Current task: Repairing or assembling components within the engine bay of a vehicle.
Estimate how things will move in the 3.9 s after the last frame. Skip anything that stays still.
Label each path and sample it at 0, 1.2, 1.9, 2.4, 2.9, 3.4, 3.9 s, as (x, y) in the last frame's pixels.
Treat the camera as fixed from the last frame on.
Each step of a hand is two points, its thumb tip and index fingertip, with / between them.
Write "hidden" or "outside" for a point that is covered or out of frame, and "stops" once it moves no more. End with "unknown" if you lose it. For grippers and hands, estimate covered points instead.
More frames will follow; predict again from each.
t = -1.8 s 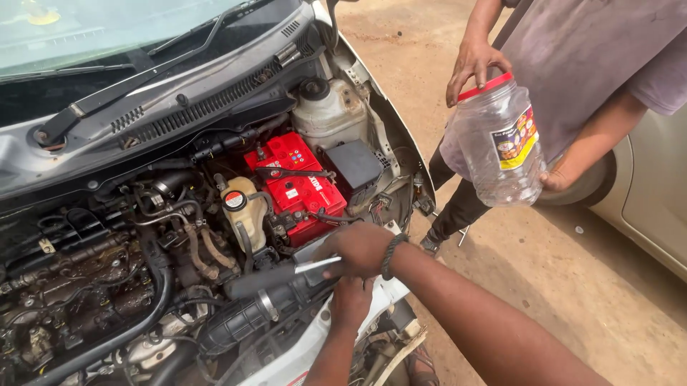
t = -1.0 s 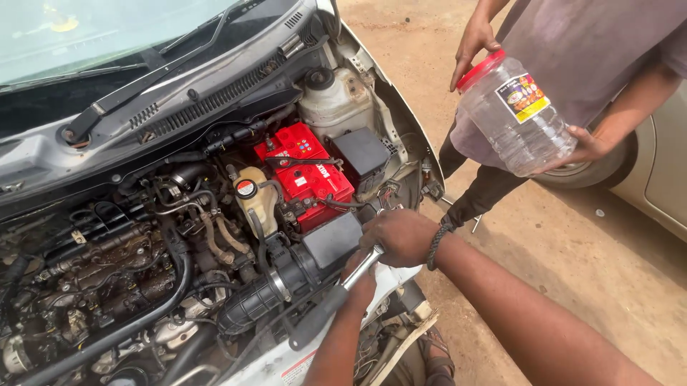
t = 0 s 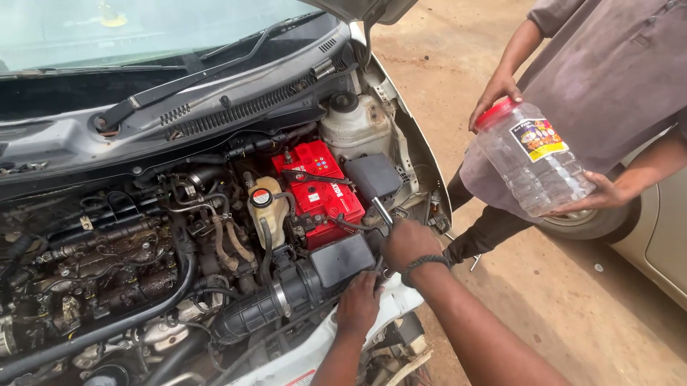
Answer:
ratchet wrench with extension and socket: (390, 223) (371, 253) (448, 254) (438, 335) outside outside outside
left hand: (380, 284)/(373, 269) (382, 287)/(372, 278) (368, 281)/(366, 278) (250, 100)/(244, 102) (250, 107)/(254, 93) outside outside
right hand: (378, 241)/(388, 238) (399, 261)/(393, 254) (449, 298)/(448, 293) unknown

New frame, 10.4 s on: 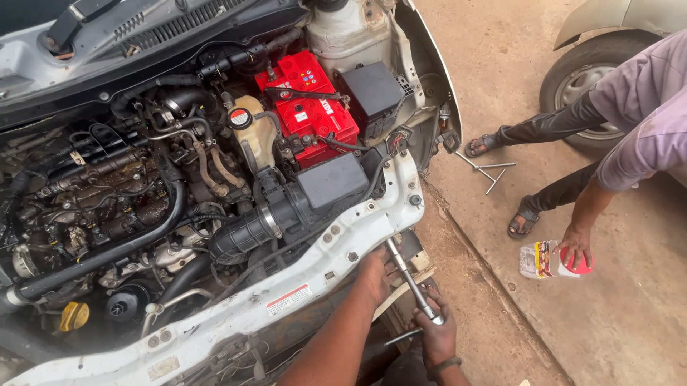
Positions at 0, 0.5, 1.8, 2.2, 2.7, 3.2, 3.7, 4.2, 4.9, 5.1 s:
right hand: (414, 310)/(425, 299) (412, 307)/(414, 300) (412, 307)/(417, 298) (411, 303)/(414, 302) (406, 306)/(409, 296) (408, 306)/(414, 293) (410, 305)/(418, 294) (408, 305)/(417, 295) (411, 299)/(407, 294) (408, 302)/(418, 292)

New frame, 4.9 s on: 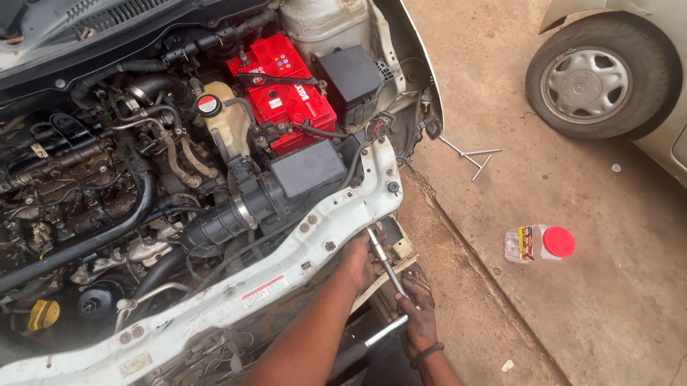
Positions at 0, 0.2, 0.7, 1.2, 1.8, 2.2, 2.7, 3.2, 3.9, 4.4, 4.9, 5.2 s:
ratchet wrench with extension and socket: (403, 306) (406, 304) (411, 305) (402, 304) (397, 311) (401, 310) (395, 315) (402, 314) (414, 326) (339, 377) outside outside
left hand: (365, 229)/(376, 227) (363, 230)/(375, 228) (366, 233)/(378, 228) (364, 233)/(376, 231) (367, 232)/(379, 231) (367, 233)/(380, 230) (385, 228)/(389, 235) (391, 239)/(396, 247) (384, 271)/(387, 273) (318, 330)/(338, 352) (269, 363)/outside (301, 359)/(323, 366)
right hand: (393, 293)/(390, 287) (390, 296)/(400, 285) (397, 299)/(406, 291) (398, 294)/(404, 283) (413, 289)/(404, 286) (408, 289)/(401, 290) (407, 293)/(393, 298) (413, 296)/(404, 300) (421, 331)/(418, 321) outside/(361, 345) outside/(383, 339) outside/(344, 336)

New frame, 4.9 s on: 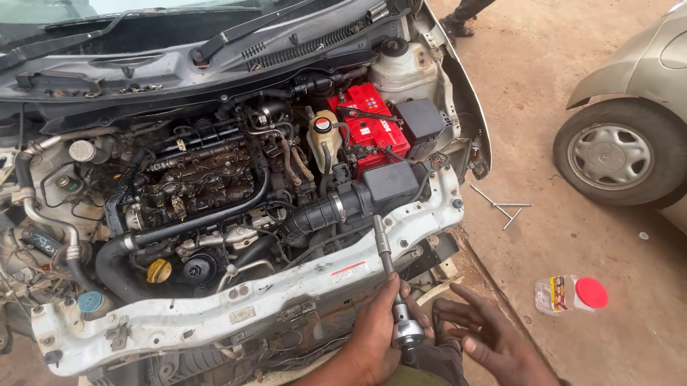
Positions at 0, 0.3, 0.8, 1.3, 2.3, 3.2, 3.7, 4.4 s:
ratchet wrench with extension and socket: (403, 320) (432, 314) (470, 326) (452, 318) (458, 317) (455, 315) (457, 324) (460, 300)
left hand: (395, 274)/(412, 295) (411, 281)/(424, 291) (416, 347)/(405, 361) (422, 339)/(400, 345) (411, 291)/(408, 290) (432, 244)/(441, 246) (434, 245)/(443, 247) (431, 240)/(445, 250)
right hand: (461, 332)/(460, 289) (414, 337)/(432, 283) (477, 312)/(469, 305) (456, 300)/(451, 304) (460, 294)/(456, 295) (466, 299)/(451, 303) (464, 301)/(450, 305) (472, 291)/(471, 289)

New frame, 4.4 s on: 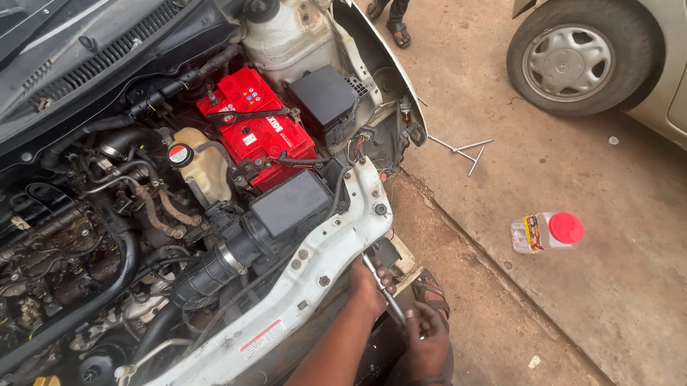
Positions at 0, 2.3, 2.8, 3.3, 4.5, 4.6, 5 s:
ratchet wrench with extension and socket: (403, 318) hidden hidden (272, 342) outside outside outside
small metal bolt: hidden (100, 14) outside hidden hidden hidden hidden
left hand: (360, 250)/(376, 260) (117, 24)/(99, 20) (112, 95)/(83, 76) outside outside outside outside

